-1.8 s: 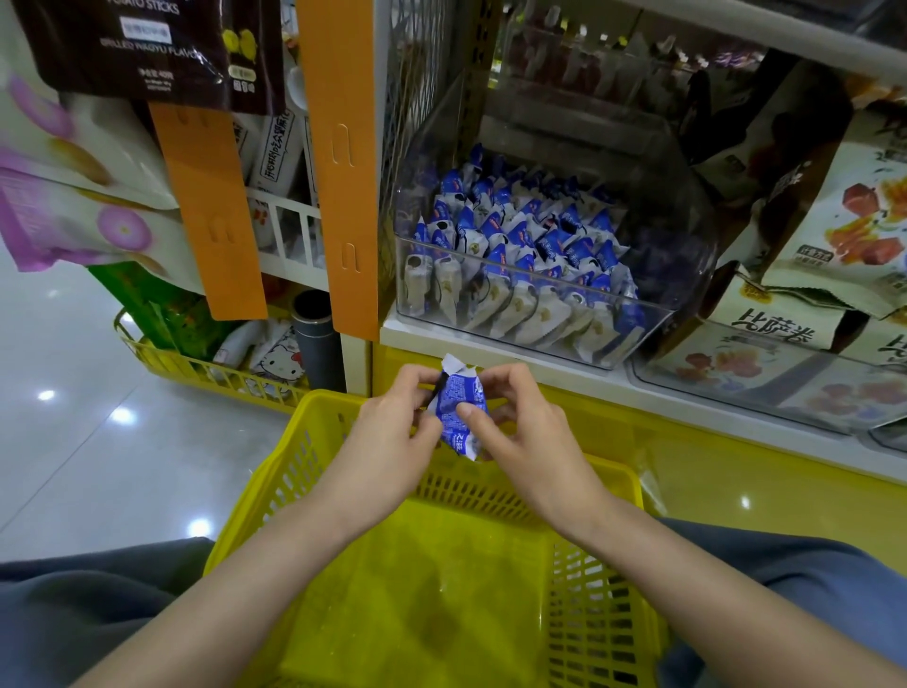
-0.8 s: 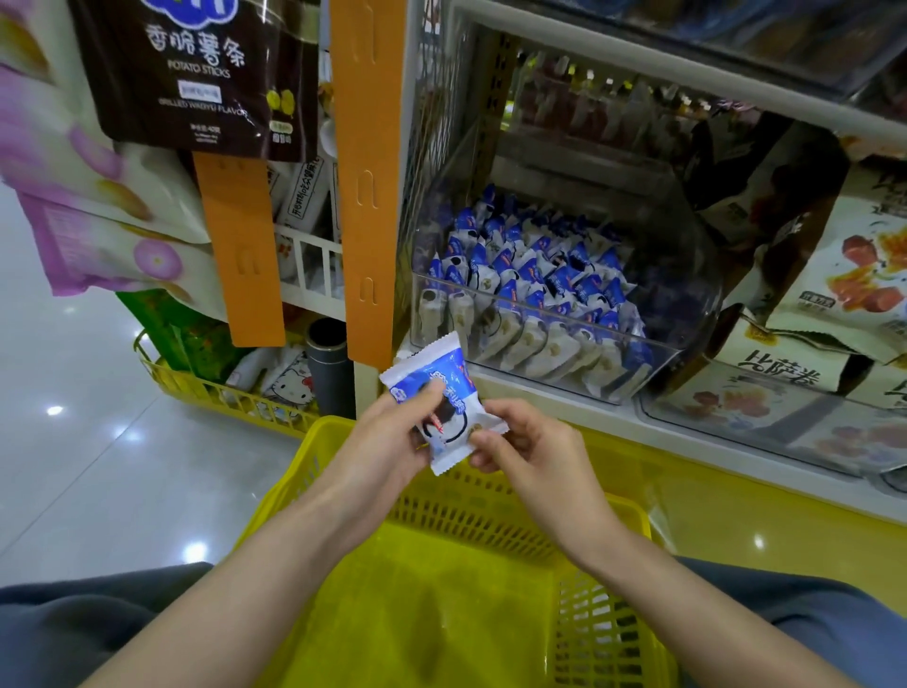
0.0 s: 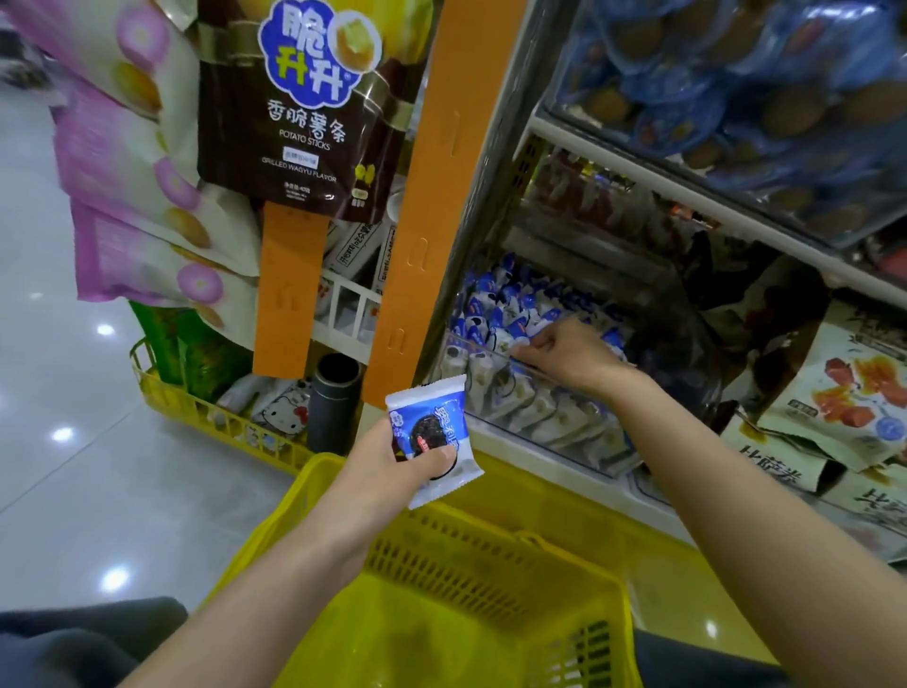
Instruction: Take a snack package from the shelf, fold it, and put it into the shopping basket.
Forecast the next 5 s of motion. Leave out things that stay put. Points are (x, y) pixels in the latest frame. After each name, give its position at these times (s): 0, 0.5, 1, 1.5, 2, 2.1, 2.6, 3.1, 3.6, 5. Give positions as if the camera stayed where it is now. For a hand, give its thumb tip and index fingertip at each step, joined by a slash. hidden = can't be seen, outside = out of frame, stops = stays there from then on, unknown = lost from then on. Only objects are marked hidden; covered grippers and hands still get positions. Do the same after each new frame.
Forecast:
blue and white cookie packet: (432, 440) (441, 437) (489, 420) (551, 308) (517, 367) (507, 365) hidden hidden hidden hidden
blue and white cookie packet: (510, 376) (563, 302) (455, 476) (431, 455) (428, 448) (428, 446) (434, 452) (479, 519) (483, 517) (471, 465)
left hand: (456, 444)/(450, 421) (457, 415)/(465, 410) (493, 458)/(495, 429) (451, 428)/(456, 416) (443, 421)/(440, 407) (444, 418)/(441, 403) (449, 423)/(448, 410) (491, 480)/(494, 476) (490, 477)/(491, 489) (444, 433)/(485, 468)
right hand: (510, 345)/(536, 370) (590, 271)/(599, 265) (504, 383)/(499, 373) (561, 291)/(566, 310) (501, 347)/(519, 361) (493, 340)/(512, 361) (516, 316)/(509, 319) (491, 472)/(494, 480) (500, 475)/(502, 484) (499, 483)/(494, 480)

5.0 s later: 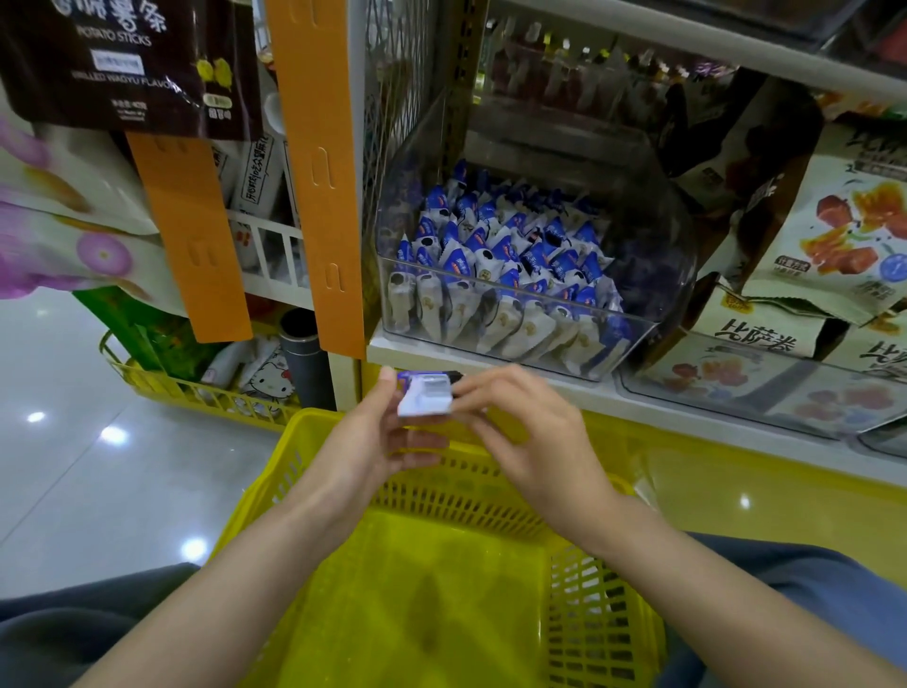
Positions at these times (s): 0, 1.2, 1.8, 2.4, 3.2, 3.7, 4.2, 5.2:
blue and white cookie packet: (425, 393) (455, 415) (440, 434) (442, 448) (449, 396) (451, 455) (446, 409) (453, 409)
left hand: (395, 366)/(447, 394) (434, 423)/(449, 393) (427, 404)/(425, 410) (431, 401)/(440, 429) (403, 381)/(416, 382) (438, 403)/(442, 423) (402, 361)/(424, 374) (431, 400)/(448, 396)
right hand: (453, 407)/(450, 405) (444, 412)/(465, 393) (426, 441)/(441, 404) (441, 410)/(452, 384) (476, 408)/(478, 387) (445, 414)/(447, 417) (444, 434)/(458, 393) (454, 410)/(456, 371)

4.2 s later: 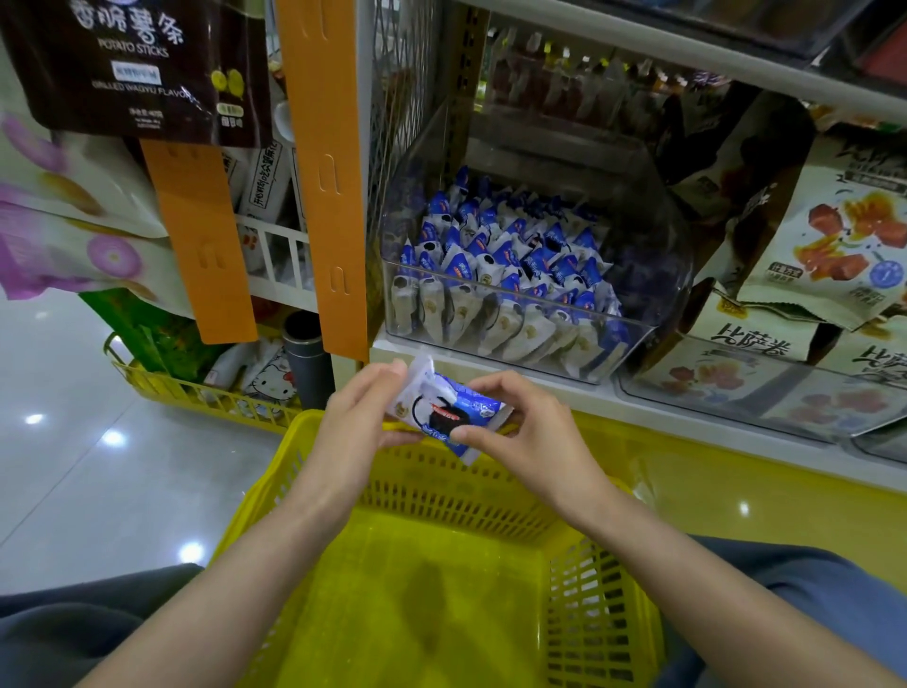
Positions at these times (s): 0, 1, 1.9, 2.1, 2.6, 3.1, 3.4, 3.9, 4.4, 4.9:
blue and white cookie packet: (448, 410) (455, 410) (423, 384) (419, 377) (400, 370) (447, 378) (444, 357) (518, 237) (491, 296) hidden
blue and white cookie packet: hidden hidden (499, 315) (504, 315) (525, 240) (396, 365) (381, 356) (380, 348) (388, 354) (417, 394)
left hand: (406, 363)/(427, 376) (434, 400)/(450, 396) (415, 360)/(422, 349) (410, 350)/(414, 334) (387, 339)/(399, 334) (410, 351)/(447, 339) (403, 344)/(426, 315) (393, 328)/(401, 308) (400, 333)/(405, 320) (437, 378)/(437, 353)
right hand: (446, 434)/(460, 394) (456, 411)/(458, 373) (520, 252)/(517, 239) (504, 268)/(511, 284) (536, 207)/(539, 210) (411, 309)/(409, 304) (430, 335)/(424, 352) (524, 215)/(539, 238) (475, 278)/(492, 285) (423, 341)/(418, 354)

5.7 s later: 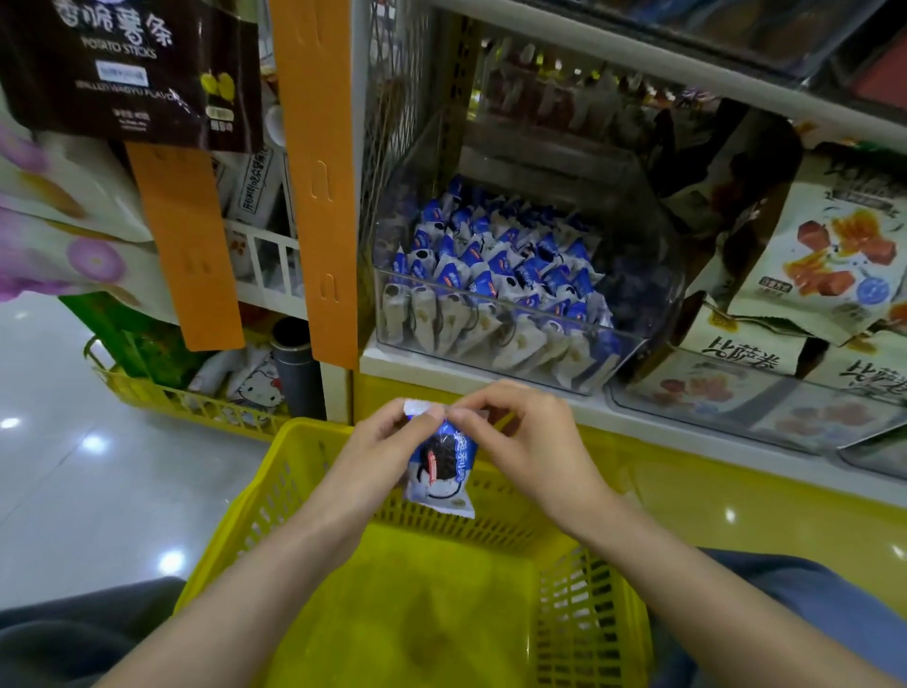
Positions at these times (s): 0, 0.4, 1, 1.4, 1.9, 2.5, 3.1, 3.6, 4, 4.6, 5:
blue and white cookie packet: (441, 458) (447, 406) (438, 446) (432, 461) (446, 422) (443, 402) (451, 413) (433, 434) (450, 443) (431, 425) (419, 401)
left hand: (448, 407)/(454, 424) (413, 387)/(418, 382) (420, 399)/(430, 405) (438, 412)/(439, 426) (418, 418)/(409, 419) (424, 398)/(447, 396) (430, 425)/(440, 408) (409, 410)/(414, 431) (450, 420)/(456, 423) (427, 383)/(459, 388) (420, 374)/(438, 375)
right hand: (448, 410)/(443, 416) (471, 411)/(464, 421) (435, 436)/(443, 412) (441, 422)/(443, 426) (467, 398)/(468, 404) (453, 406)/(449, 398) (440, 424)/(453, 385) (414, 450)/(431, 396) (411, 470)/(450, 428) (412, 457)/(439, 412) (538, 270)/(528, 266)

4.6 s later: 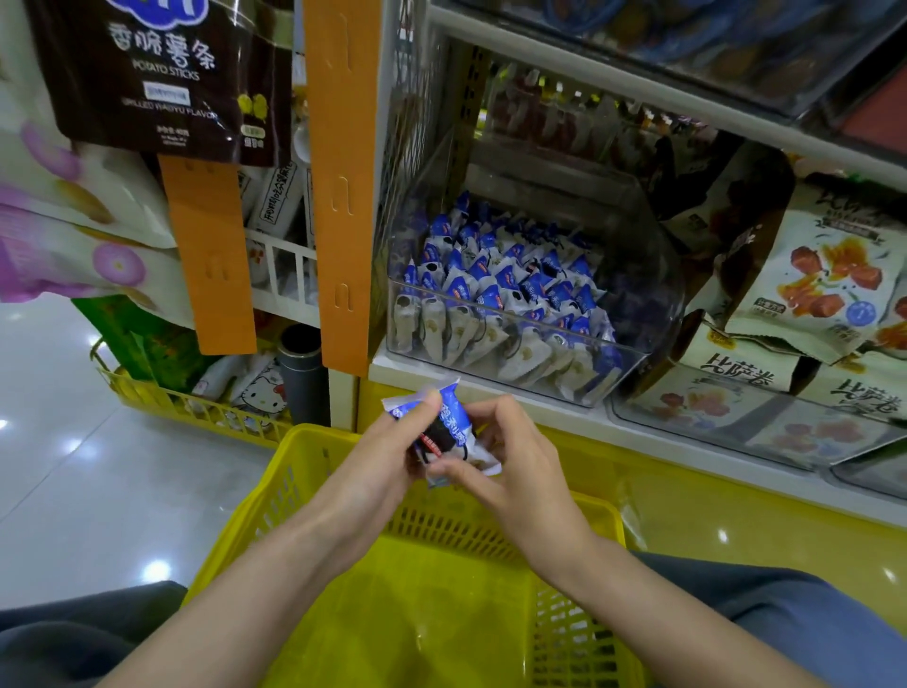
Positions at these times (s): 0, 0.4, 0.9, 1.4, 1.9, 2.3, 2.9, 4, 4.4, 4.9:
blue and white cookie packet: (441, 433) (430, 409) (428, 397) (444, 419) (480, 389) (538, 277) (520, 328) hidden hidden hidden
blue and white cookie packet: hidden (556, 346) (529, 327) (445, 369) (416, 401) (399, 388) (402, 386) (456, 481) (467, 446) (437, 434)
left hand: (440, 392)/(468, 398) (434, 383)/(449, 385) (427, 370)/(435, 361) (401, 342)/(466, 360) (444, 377)/(472, 364) (423, 362)/(437, 354) (428, 364)/(442, 358) (452, 423)/(453, 444) (468, 431)/(461, 433) (415, 401)/(424, 412)
right hand: (423, 463)/(451, 420) (545, 287)/(536, 283) (536, 299)/(534, 307) (482, 319)/(474, 320) (459, 377)/(450, 371) (533, 261)/(550, 242) (494, 310)/(526, 306) (453, 421)/(460, 445) (481, 406)/(480, 417) (446, 470)/(449, 420)

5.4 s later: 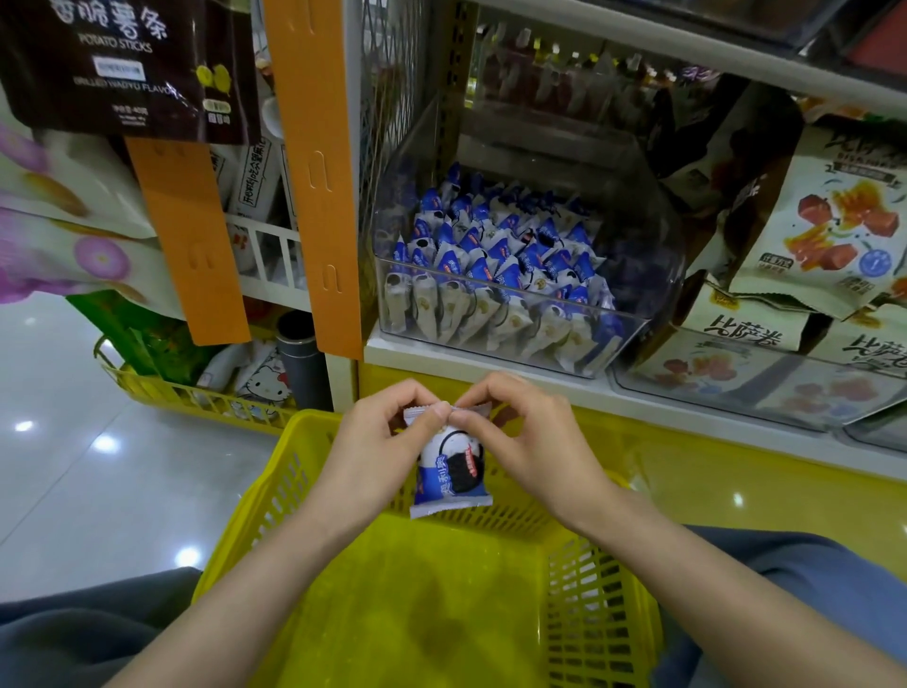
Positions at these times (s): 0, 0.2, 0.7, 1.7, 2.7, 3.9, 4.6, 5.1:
blue and white cookie packet: (448, 460) (463, 410) (432, 383) (449, 418) (421, 396) (420, 390) (424, 396) (475, 393)
blue and white cookie packet: hidden hidden hidden hidden hidden (557, 318) (570, 275) (425, 393)
left hand: (448, 401)/(450, 423) (427, 388)/(430, 391) (418, 378)/(422, 359) (431, 404)/(430, 391) (415, 376)/(432, 374) (423, 361)/(425, 353) (432, 363)/(433, 357) (426, 343)/(478, 340)
right hand: (445, 410)/(452, 411) (471, 384)/(475, 386) (439, 417)/(441, 411) (434, 436)/(460, 415) (450, 407)/(459, 377) (552, 283)/(560, 279) (573, 240)/(573, 249) (440, 335)/(438, 340)

